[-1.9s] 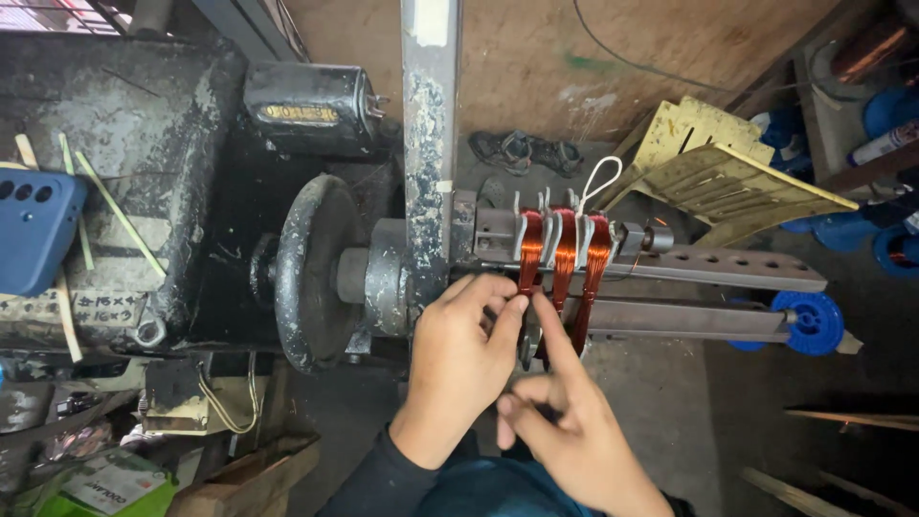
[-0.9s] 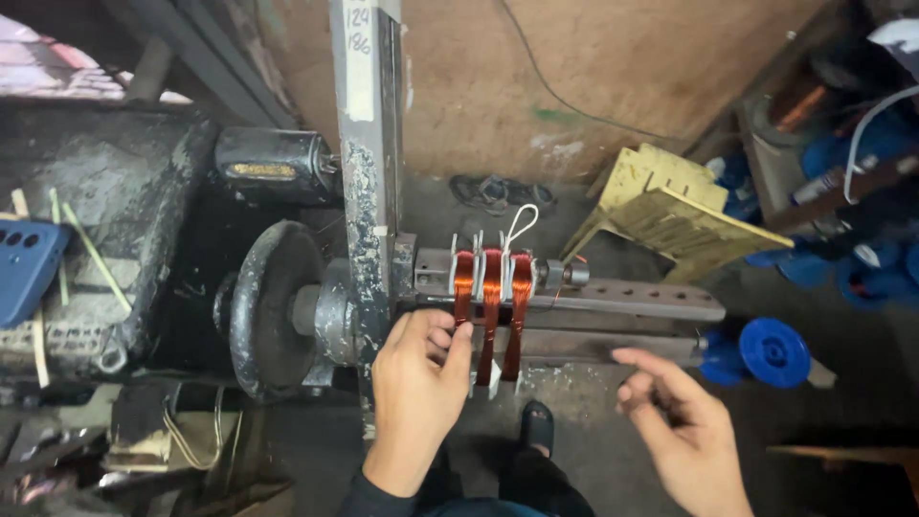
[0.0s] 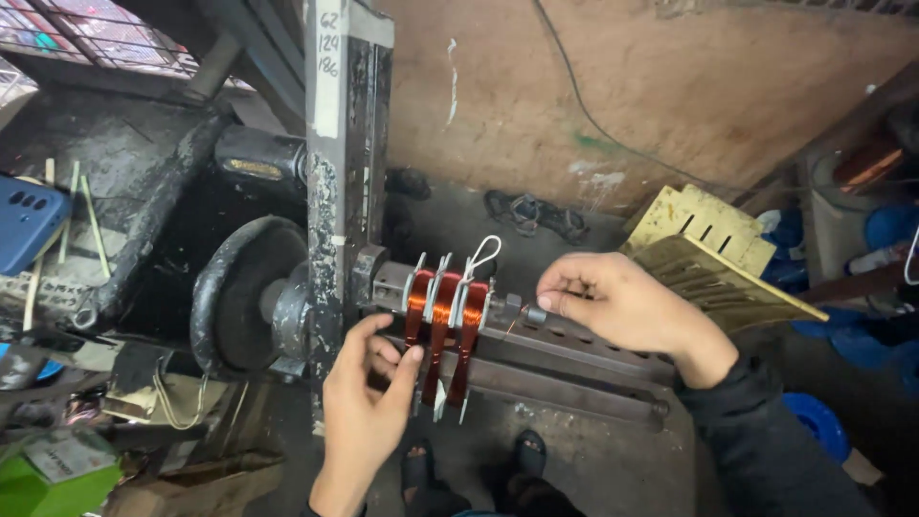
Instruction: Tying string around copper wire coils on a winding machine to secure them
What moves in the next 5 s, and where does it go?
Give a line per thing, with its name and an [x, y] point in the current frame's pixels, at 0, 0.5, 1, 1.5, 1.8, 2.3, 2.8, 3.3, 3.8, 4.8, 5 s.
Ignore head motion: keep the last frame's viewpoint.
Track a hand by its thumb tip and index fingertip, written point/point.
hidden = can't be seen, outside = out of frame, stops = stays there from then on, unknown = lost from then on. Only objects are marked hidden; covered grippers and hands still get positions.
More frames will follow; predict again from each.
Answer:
thin copper wire end: [523, 310] [527, 313] [543, 324] [583, 375] [593, 376] [601, 378] hidden hidden hidden [504, 257] [504, 230]
left hand: [415, 351]/[394, 318] [438, 355]/[433, 335] [439, 353]/[431, 336] [439, 354]/[431, 334] [408, 357]/[410, 347] [441, 394]/[449, 386] [532, 420]/[549, 381] [580, 419]/[575, 386] [609, 409]/[580, 379] [448, 304]/[455, 280] [463, 290]/[468, 259]
right hand: [540, 300]/[544, 306] [550, 331]/[561, 341] [571, 327]/[574, 332] [654, 401]/[658, 403] [672, 403]/[681, 393] [673, 396]/[688, 417] [694, 378]/[672, 357] [626, 305]/[590, 315] [541, 345]/[520, 351] [528, 227]/[523, 240] [525, 205]/[518, 217]

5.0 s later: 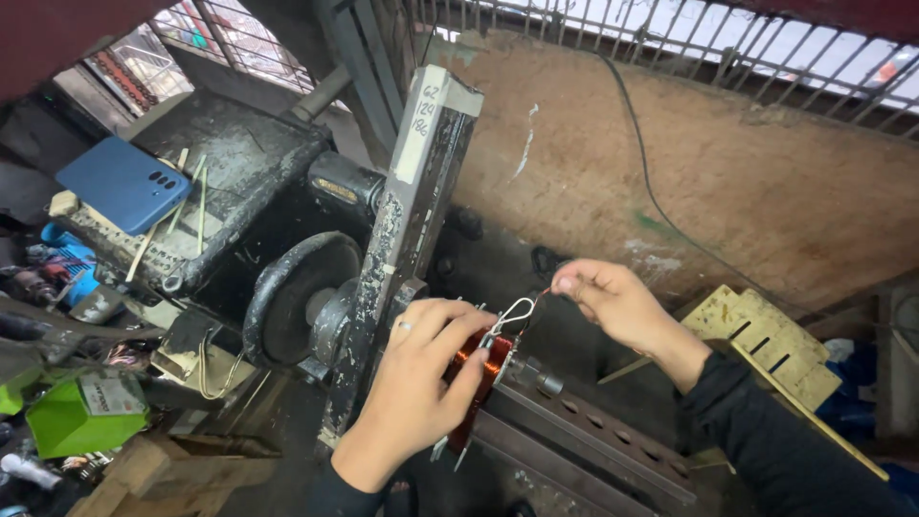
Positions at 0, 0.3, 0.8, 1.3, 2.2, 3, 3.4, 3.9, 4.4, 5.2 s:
thin copper wire end: [537, 299] [556, 278] [542, 271] [556, 259] [600, 190] [559, 272] [542, 308] [522, 343] [526, 331] [533, 309]
left hand: [481, 349]/[493, 322] [489, 355]/[498, 312] [493, 346]/[504, 291] [515, 329]/[539, 312] [514, 322]/[521, 347] [502, 339]/[528, 343] [513, 341]/[523, 348] [510, 336]/[532, 331] [508, 339]/[532, 335] [507, 334]/[522, 325]
right hand: [562, 280]/[553, 289] [580, 256]/[569, 267] [567, 282]/[559, 284] [586, 239]/[589, 234] [571, 300]/[520, 266] [570, 360]/[555, 359] [575, 276]/[553, 275] [553, 363]/[549, 371] [551, 365]/[545, 367] [560, 296]/[556, 318]

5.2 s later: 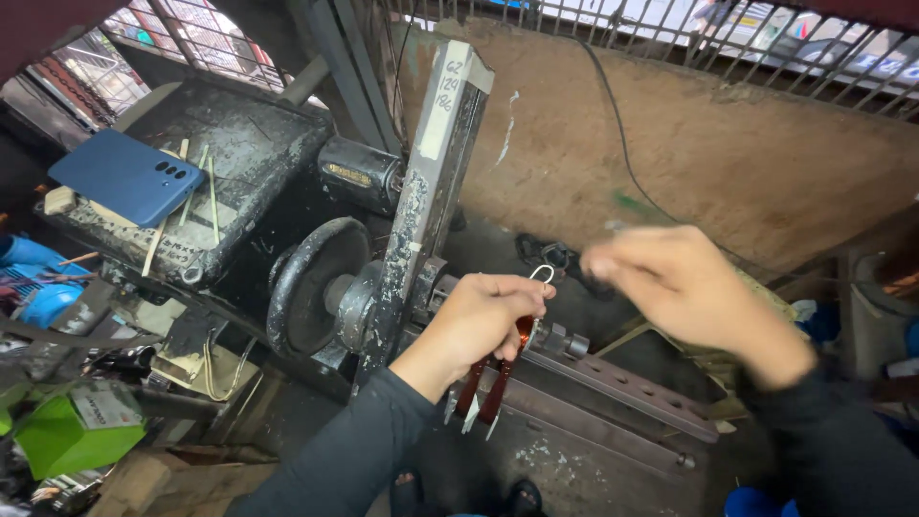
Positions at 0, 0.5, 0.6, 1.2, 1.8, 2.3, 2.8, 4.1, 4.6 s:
thin copper wire end: [563, 273] [581, 255] [574, 263] [542, 302] [550, 294] hidden hidden [559, 343] [572, 305]
left hand: [539, 300]/[549, 292] [539, 311]/[546, 316] [537, 301]/[549, 325] [534, 302]/[547, 316] [529, 315]/[547, 313] [519, 312]/[546, 310] [519, 318]/[547, 308] [554, 311]/[547, 320] [538, 307]/[548, 320]
right hand: [593, 257]/[590, 278] [617, 216]/[613, 217] [627, 260]/[585, 213] [559, 298]/[559, 306] [571, 296]/[562, 297] [564, 333]/[546, 333] [571, 364]/[556, 348] [596, 353]/[568, 351] [601, 328]/[586, 306]

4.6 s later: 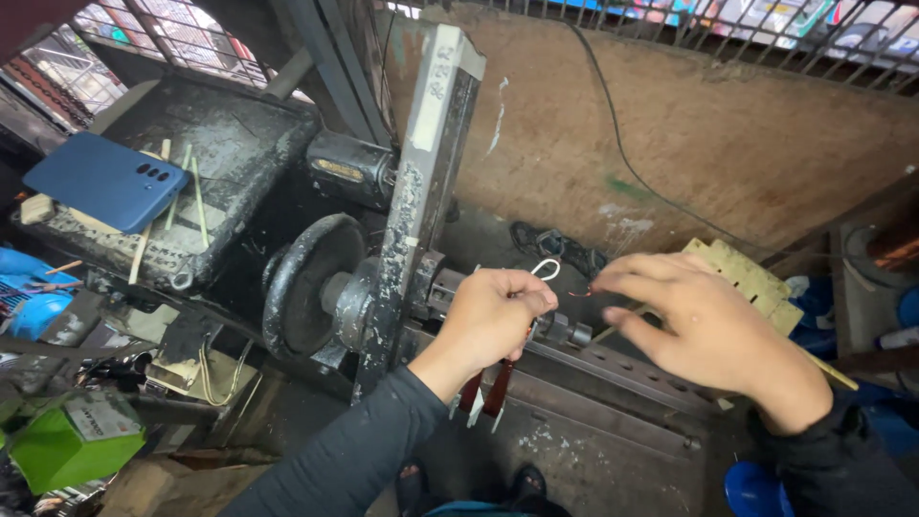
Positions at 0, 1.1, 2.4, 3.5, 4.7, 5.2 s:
thin copper wire end: [577, 294] [545, 291] [605, 336] [675, 259] [674, 278] [661, 285]
left hand: [543, 297]/[554, 310] [547, 302]/[558, 297] [551, 291]/[562, 293] [640, 260]/[647, 268] [665, 269]/[657, 296] [650, 265]/[620, 289]
right hand: [608, 316]/[592, 295] [568, 302]/[557, 284] [665, 347]/[655, 358] [723, 239]/[685, 249] [675, 293]/[657, 281] [693, 307]/[669, 295]

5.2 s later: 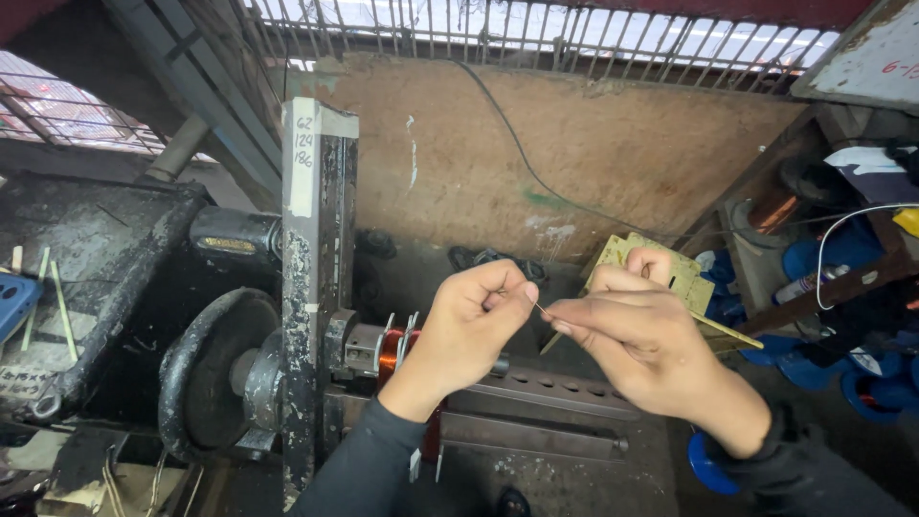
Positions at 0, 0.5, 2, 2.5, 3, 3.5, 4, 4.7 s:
thin copper wire end: [541, 309] [544, 324] [554, 299] [532, 294] [507, 279] [523, 273] [505, 309] [464, 295]
left hand: [532, 289]/[509, 318] [534, 286]/[502, 315] [551, 291]/[518, 318] [503, 277]/[529, 295] [477, 323]/[502, 319] [466, 325]/[483, 335] [466, 329]/[486, 340] [441, 341]/[467, 319]
right hand: [567, 325]/[547, 318] [576, 348]/[553, 345] [578, 309]/[564, 306] [540, 284]/[519, 225] [549, 260]/[529, 251] [556, 277]/[534, 258] [528, 299]/[560, 305] [480, 280]/[486, 281]

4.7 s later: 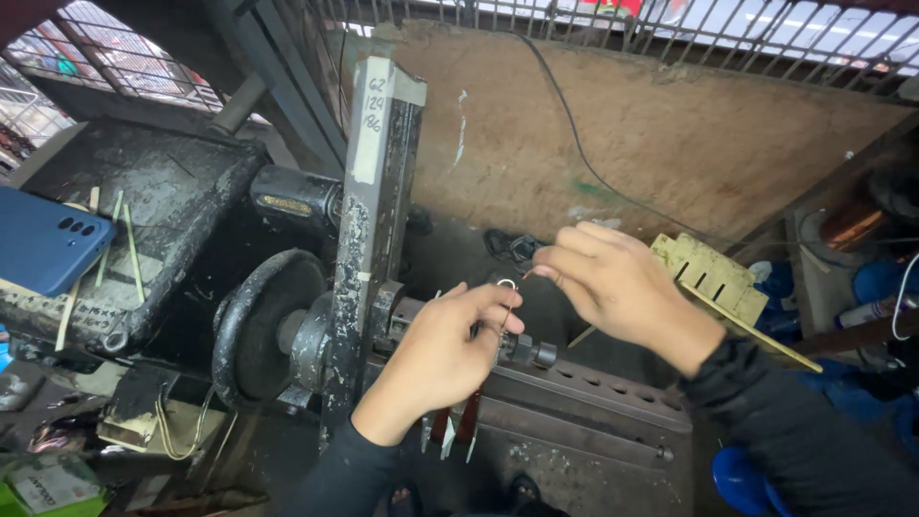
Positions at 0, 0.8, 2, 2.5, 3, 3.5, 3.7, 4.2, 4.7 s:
thin copper wire end: [521, 281] hidden [517, 291] [506, 302] [506, 302] [507, 301] [508, 301] [499, 307] [501, 306]
left hand: [494, 326]/[522, 306] [483, 321]/[482, 234] [474, 330]/[488, 245] [473, 301]/[483, 240] [443, 245]/[481, 242] [462, 259]/[486, 250] [466, 268]/[488, 248] [487, 277]/[488, 262] [490, 303]/[491, 276]
right hand: [540, 268]/[546, 270] [522, 335]/[510, 340] [527, 248]/[517, 252] [521, 368]/[517, 365] [516, 326]/[526, 328] [501, 316]/[501, 302] [503, 311]/[500, 321] [507, 326]/[504, 309] [505, 324]/[502, 326]

